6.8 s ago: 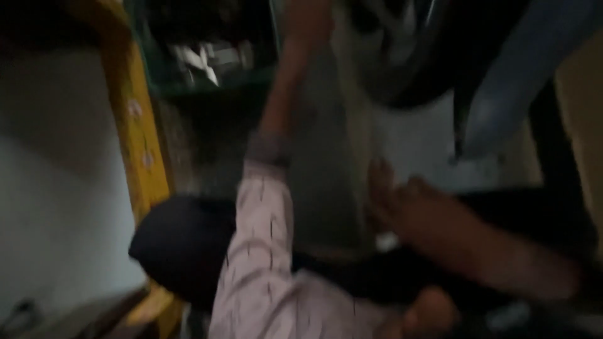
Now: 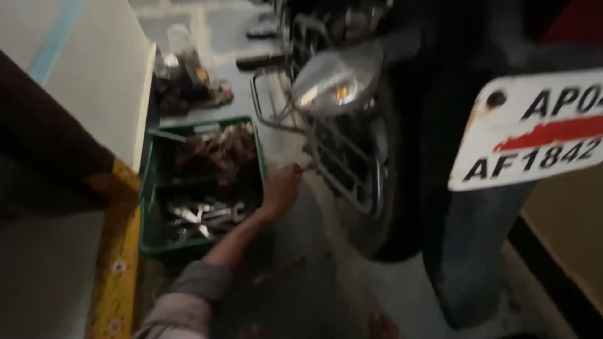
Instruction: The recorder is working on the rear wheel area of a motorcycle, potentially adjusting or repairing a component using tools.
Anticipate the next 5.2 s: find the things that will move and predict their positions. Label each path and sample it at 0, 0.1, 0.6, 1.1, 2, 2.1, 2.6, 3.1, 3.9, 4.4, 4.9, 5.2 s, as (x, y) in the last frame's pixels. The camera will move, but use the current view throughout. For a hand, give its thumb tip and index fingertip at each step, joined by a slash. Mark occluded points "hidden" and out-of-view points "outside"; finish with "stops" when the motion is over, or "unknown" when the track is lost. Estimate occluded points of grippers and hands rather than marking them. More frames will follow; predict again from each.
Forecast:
small metal spanner: (303, 169) (302, 172) (318, 189) (318, 188) (319, 187) (321, 182) (320, 180) (313, 178) (288, 151) (306, 194) (320, 195) (319, 192)
left hand: (298, 177)/(298, 175) (300, 184)/(302, 182) (320, 191)/(323, 183) (305, 168)/(307, 159) (319, 188)/(319, 179) (320, 186)/(321, 175) (317, 179)/(323, 180) (311, 183)/(312, 183) (280, 155)/(285, 151) (303, 192)/(306, 193) (322, 193)/(318, 191) (321, 187)/(322, 184)
right hand: (374, 308)/(378, 312) (371, 305)/(378, 310) (370, 309)/(373, 313) (374, 314)/(378, 317) (365, 299)/(370, 308) (363, 313)/(366, 306) (369, 309)/(373, 315) (361, 321)/(364, 311) unknown

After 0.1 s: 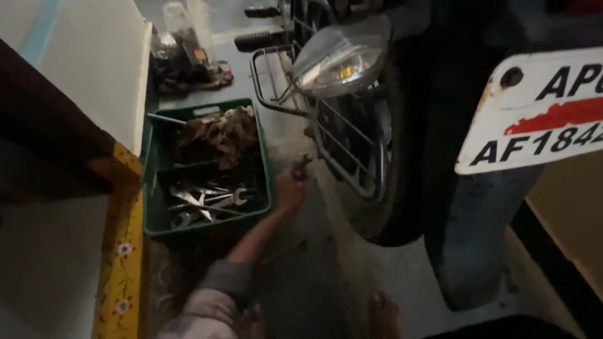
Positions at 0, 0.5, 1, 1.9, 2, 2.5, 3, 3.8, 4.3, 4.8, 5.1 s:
small metal spanner: (303, 163) (320, 180) (320, 179) (321, 177) (323, 173) (323, 170) (315, 168) (289, 142) (309, 184) (323, 186) (322, 183)
left hand: (302, 175)/(304, 173) (322, 182)/(325, 173) (306, 159)/(308, 149) (321, 178)/(321, 170) (322, 176)/(323, 165) (319, 170)/(325, 171) (314, 174)/(314, 174) (281, 146)/(286, 141) (305, 183)/(308, 184) (325, 184)/(320, 182) (323, 177)/(324, 174)
right hand: (375, 293)/(382, 298) (374, 297)/(378, 300) (378, 302)/(383, 304) (369, 287)/(374, 297) (367, 301)/(371, 295) (373, 297)/(377, 303) (365, 309)/(369, 299) unknown

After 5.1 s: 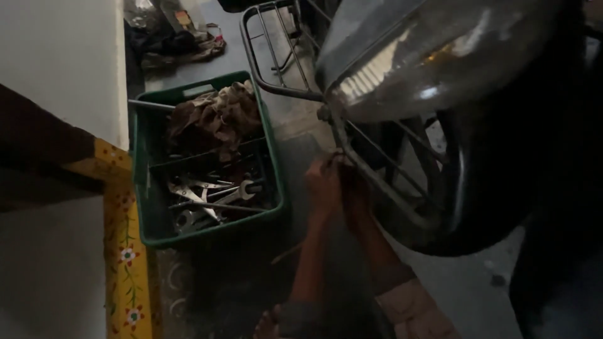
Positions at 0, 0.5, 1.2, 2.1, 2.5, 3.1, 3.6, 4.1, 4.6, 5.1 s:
small metal spanner: (334, 159) (336, 156) (311, 153) (324, 167) (335, 165) (324, 172) (339, 179) (340, 177) (342, 172) (344, 163)
left hand: (336, 156)/(337, 152) (335, 151)/(335, 150) (316, 152)/(305, 142) (300, 175)/(310, 162) (282, 178)/(289, 171) (334, 166)/(328, 162) (348, 173)/(345, 169) (349, 174)/(345, 168) (343, 177)/(340, 169) (344, 171)/(337, 174)
right hand: (347, 172)/(343, 167) (336, 174)/(337, 162) (319, 163)/(320, 154) (346, 158)/(339, 153) (327, 169)/(322, 171) (354, 181)/(344, 176) (356, 190)/(349, 186) (357, 190)/(350, 181) (354, 186)/(346, 182) (363, 235)/(362, 232)

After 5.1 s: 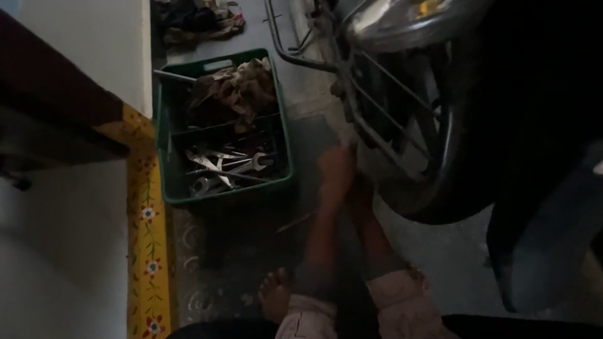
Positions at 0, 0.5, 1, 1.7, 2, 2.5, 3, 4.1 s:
small metal spanner: (352, 149) (338, 152) (341, 123) hidden hidden hidden hidden (315, 90)
left hand: (351, 156)/(345, 159) (336, 155)/(332, 158) (336, 130)/(344, 118) (351, 111)/(342, 113) (282, 117)/(277, 117) (290, 101)/(286, 102) (292, 100)/(290, 102) (310, 94)/(318, 90)
right hand: (363, 218)/(363, 216) (327, 175)/(333, 161) (319, 165)/(324, 154) (358, 211)/(352, 219) (350, 214)/(348, 221) (357, 237)/(363, 241) (360, 248)/(373, 247) (332, 222)/(353, 197)

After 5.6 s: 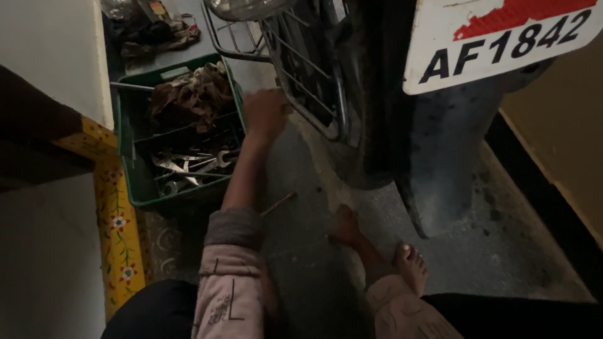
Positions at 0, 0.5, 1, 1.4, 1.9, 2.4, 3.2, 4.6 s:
small metal spanner: (286, 108) (302, 130) (297, 133) (286, 111) hidden hidden (308, 126) hidden
left hand: (282, 105)/(281, 107) (299, 122)/(304, 118) (299, 137)/(297, 131) (281, 114)/(281, 109) (293, 102)/(292, 98) (297, 103)/(295, 94) (310, 122)/(309, 121) (284, 110)/(283, 113)

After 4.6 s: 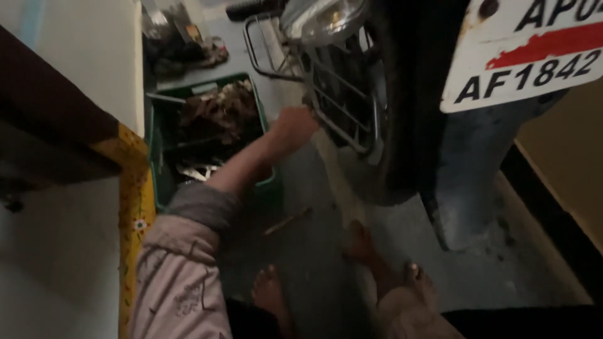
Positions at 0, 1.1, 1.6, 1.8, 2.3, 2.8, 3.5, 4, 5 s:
small metal spanner: hidden hidden hidden hidden hidden (316, 131) (335, 142) (317, 121) hidden
left hand: (304, 124)/(302, 127) (310, 117)/(303, 125) (314, 126)/(310, 130) (334, 118)/(335, 107) (337, 119)/(342, 106) (313, 130)/(314, 131) (334, 142)/(330, 138) (310, 132)/(313, 121) (328, 115)/(318, 120)

